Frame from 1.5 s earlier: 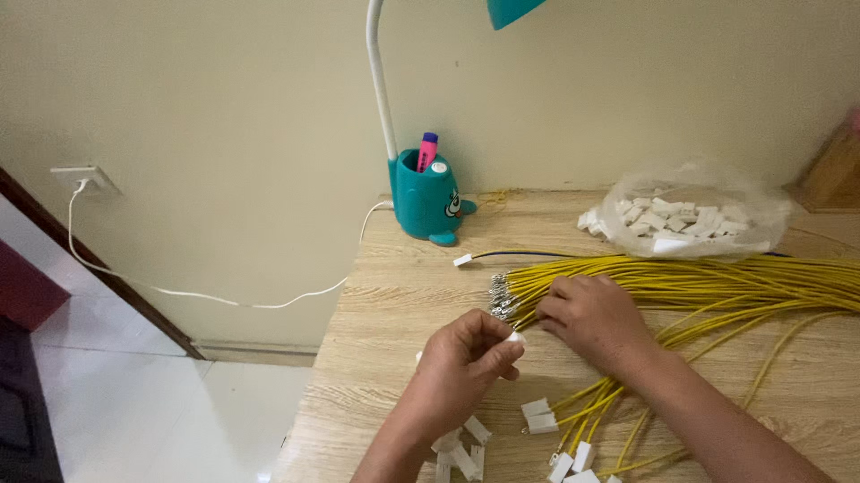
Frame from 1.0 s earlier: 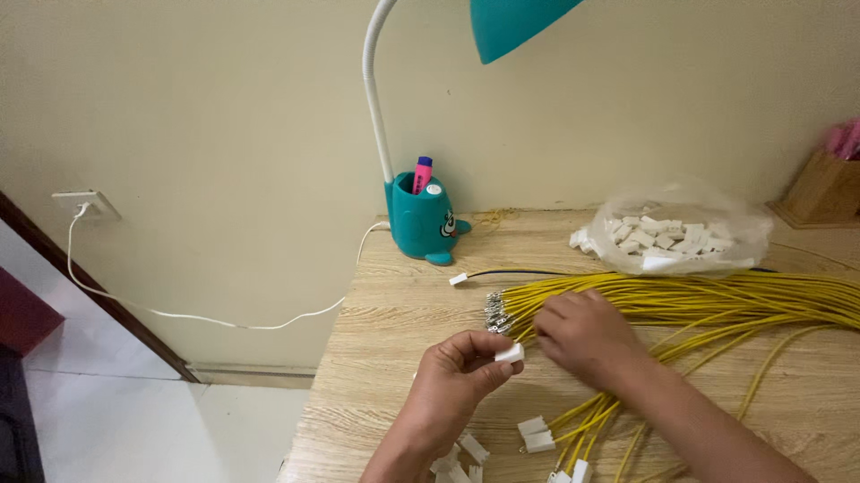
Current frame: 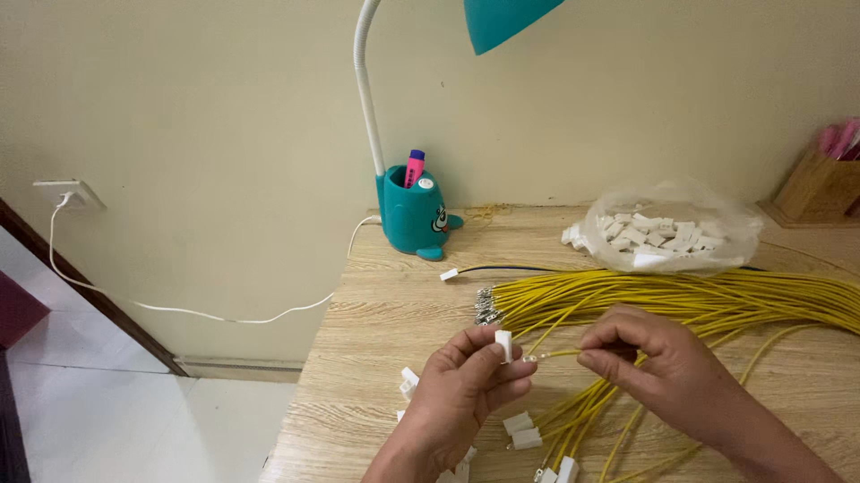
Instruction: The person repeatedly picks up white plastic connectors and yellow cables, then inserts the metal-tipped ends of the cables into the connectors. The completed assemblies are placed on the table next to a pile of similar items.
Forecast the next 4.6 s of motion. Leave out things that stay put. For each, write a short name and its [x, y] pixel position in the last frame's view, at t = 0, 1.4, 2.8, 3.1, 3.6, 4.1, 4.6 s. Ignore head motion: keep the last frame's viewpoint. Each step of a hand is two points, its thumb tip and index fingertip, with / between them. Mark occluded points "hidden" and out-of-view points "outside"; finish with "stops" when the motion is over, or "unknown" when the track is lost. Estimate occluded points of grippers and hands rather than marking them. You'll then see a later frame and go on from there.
white plastic connector: [504, 345] [520, 354] [533, 368] [535, 365] [540, 371] [550, 407] [520, 413]
yellow cable with metal tip: [567, 353] [569, 359] [558, 377] [558, 371] [563, 376] [576, 403] [563, 386]
small heap of white connectors: [439, 461] [439, 461] [439, 461] [439, 461] [439, 461] [439, 461] outside
left hand: [504, 344]/[499, 338] [509, 349]/[503, 344] [530, 369]/[516, 357] [532, 365]/[518, 352] [539, 375]/[524, 366] [457, 347]/[458, 332] [478, 476]/[487, 420]
right hand: [583, 360]/[582, 360] [586, 364]/[580, 356] [558, 380]/[560, 375] [559, 370]/[563, 367] [558, 380]/[561, 377] [578, 406]/[576, 409] [544, 341]/[530, 332]

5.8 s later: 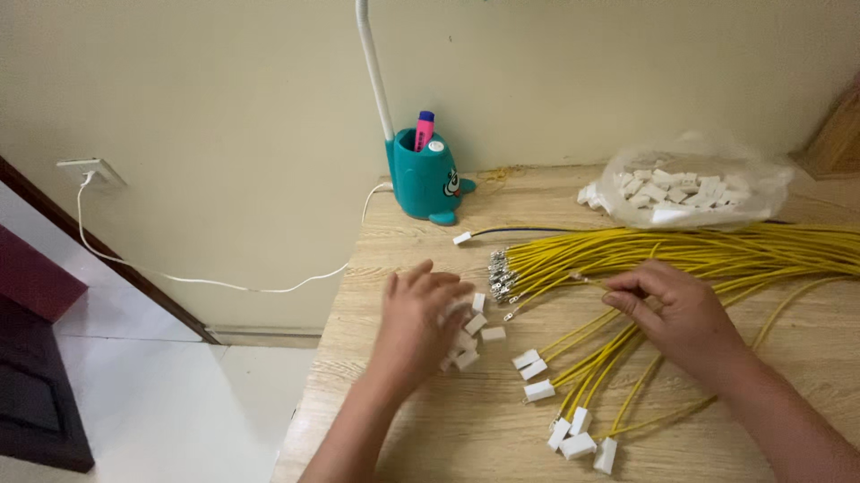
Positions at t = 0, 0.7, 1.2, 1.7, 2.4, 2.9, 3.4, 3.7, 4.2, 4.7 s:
white plastic connector: hidden [516, 275] [541, 290] [543, 292] [553, 300] [564, 307] [553, 354] stops
yellow cable with metal tip: [601, 284] [613, 277] [587, 300] [586, 302] [581, 311] [586, 318] [588, 342] [588, 342] [588, 342] hidden
white plastic connector: hidden hidden hidden hidden hidden hidden hidden hidden [529, 293] [546, 314]
yellow cable with metal tip: hidden hidden hidden hidden hidden hidden [552, 293] [539, 298] [574, 290] [605, 304]
small heap of white connectors: [465, 335] [453, 330] [444, 326] stops
left hand: [466, 309]/[473, 289] [516, 281]/[510, 283] [532, 290]/[530, 280] [536, 294]/[530, 286] [547, 305]/[541, 296] [561, 310]/[560, 299] [485, 330]/[481, 312] [472, 326]/[472, 320] [538, 303]/[527, 296] [552, 328]/[556, 301]
right hand: [609, 299]/[607, 290] [621, 288]/[611, 278] [593, 309]/[590, 303] [593, 311]/[594, 304] [584, 315]/[587, 311] [587, 321]/[592, 320] [573, 302]/[564, 290] [541, 304]/[543, 294] [582, 301]/[582, 297] [624, 305]/[618, 306]

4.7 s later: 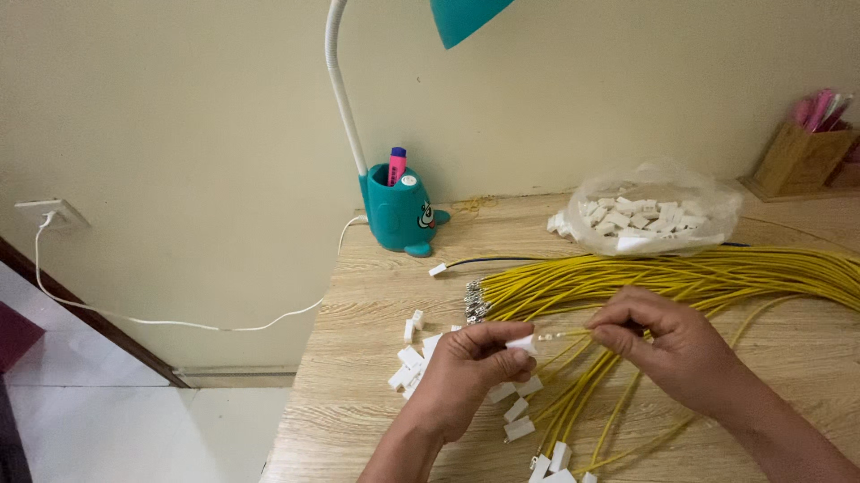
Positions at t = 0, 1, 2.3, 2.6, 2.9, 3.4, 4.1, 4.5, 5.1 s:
white plastic connector: [521, 345] [518, 340] [526, 340] [529, 335] [520, 336] [530, 347] [535, 348] [530, 348] [529, 441]
yellow cable with metal tip: [578, 333] [576, 333] [560, 344] [555, 345] [550, 348] [554, 350] [558, 354] [570, 348] [571, 412]
left hand: [528, 358]/[531, 331] [507, 326]/[518, 340] [538, 350]/[540, 338] [543, 346]/[542, 332] [531, 347]/[532, 335] [543, 358]/[539, 343] [550, 357]/[548, 350] [505, 339]/[503, 315] [461, 337]/[455, 327]
right hand: [596, 333]/[591, 333] [593, 336]/[592, 334] [569, 346]/[571, 342] [546, 366]/[545, 362] [554, 358]/[552, 346] [561, 348]/[557, 344] [561, 351]/[559, 349] [574, 362]/[572, 355] [520, 334]/[525, 328]

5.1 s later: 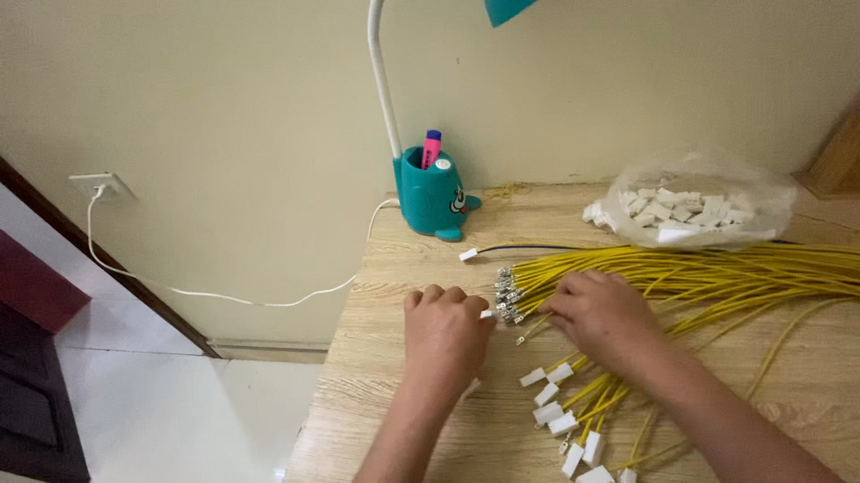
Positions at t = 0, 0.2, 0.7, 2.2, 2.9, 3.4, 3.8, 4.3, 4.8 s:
white plastic connector: hidden hidden [527, 290] [549, 324] [558, 331] [566, 336] [550, 358] [547, 386] [547, 386]
yellow cable with metal tip: hidden [544, 316] [640, 282] [597, 323] [587, 333] [585, 340] [577, 358] [587, 368] [587, 368]
left hand: [492, 323]/[486, 312] [493, 321]/[478, 320] [520, 300]/[516, 279] [540, 321]/[534, 312] [550, 328]/[542, 321] [560, 334]/[548, 325] [546, 336]/[545, 342] [464, 304]/[445, 287] [449, 301]/[445, 295]
right hand: [551, 323]/[557, 317] [545, 326]/[554, 318] [642, 297]/[641, 294] [611, 327]/[608, 321] [595, 337]/[595, 337] [585, 343]/[588, 342] [572, 368]/[572, 366] [583, 344]/[579, 333] [554, 315]/[561, 309]

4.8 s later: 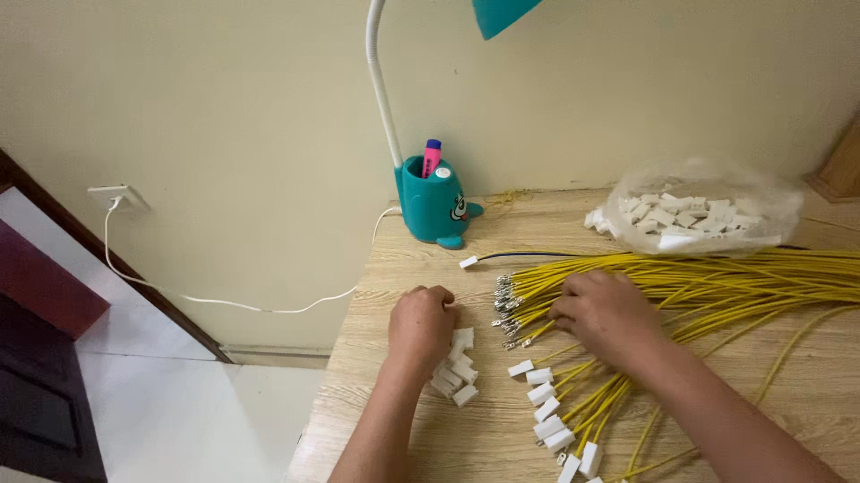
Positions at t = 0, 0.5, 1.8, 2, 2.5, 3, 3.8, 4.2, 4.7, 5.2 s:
white plastic connector: hidden hidden [550, 314] [540, 311] [548, 324] [549, 328] [558, 345] [557, 378] [553, 407] [553, 407]
yellow cable with metal tip: [548, 326] [587, 304] [604, 309] [605, 308] [601, 320] [600, 325] [581, 345] [586, 375] stops
left hand: [450, 308]/[447, 301] [480, 349]/[468, 331] [547, 321]/[550, 313] [531, 310]/[543, 306] [553, 338]/[552, 313] [558, 345]/[552, 319] [571, 357]/[564, 336] [517, 320]/[517, 299] [479, 358]/[483, 346] [469, 386]/[477, 366]
right hand: [556, 322]/[562, 316] [593, 311]/[588, 305] [619, 315]/[609, 308] [620, 315]/[612, 306] [614, 322]/[612, 317] [616, 326]/[615, 319] [580, 345]/[584, 340] [584, 369]/[589, 373] [560, 338]/[557, 331] [555, 337]/[562, 336]

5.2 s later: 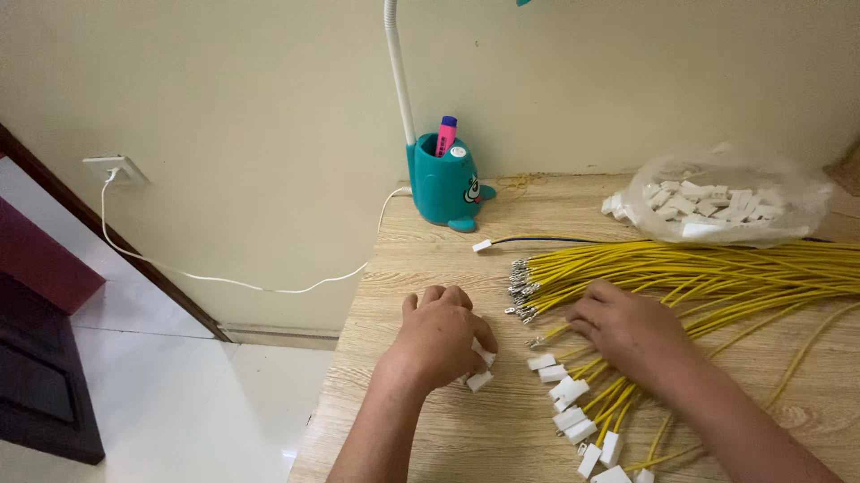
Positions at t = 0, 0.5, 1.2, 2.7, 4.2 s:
white plastic connector: hidden [565, 295] [573, 338] [592, 348] [560, 379]
yellow cable with metal tip: [564, 329] [621, 292] [636, 338] [627, 355] [592, 373]
left hand: [482, 371]/[490, 351] [575, 303]/[576, 291] [585, 349]/[587, 334] [603, 357]/[602, 340] [498, 386]/[489, 370]
right hand: [570, 324]/[578, 324] [634, 302]/[625, 297] [656, 342]/[652, 334] [637, 359]/[632, 350] [561, 329]/[563, 327]

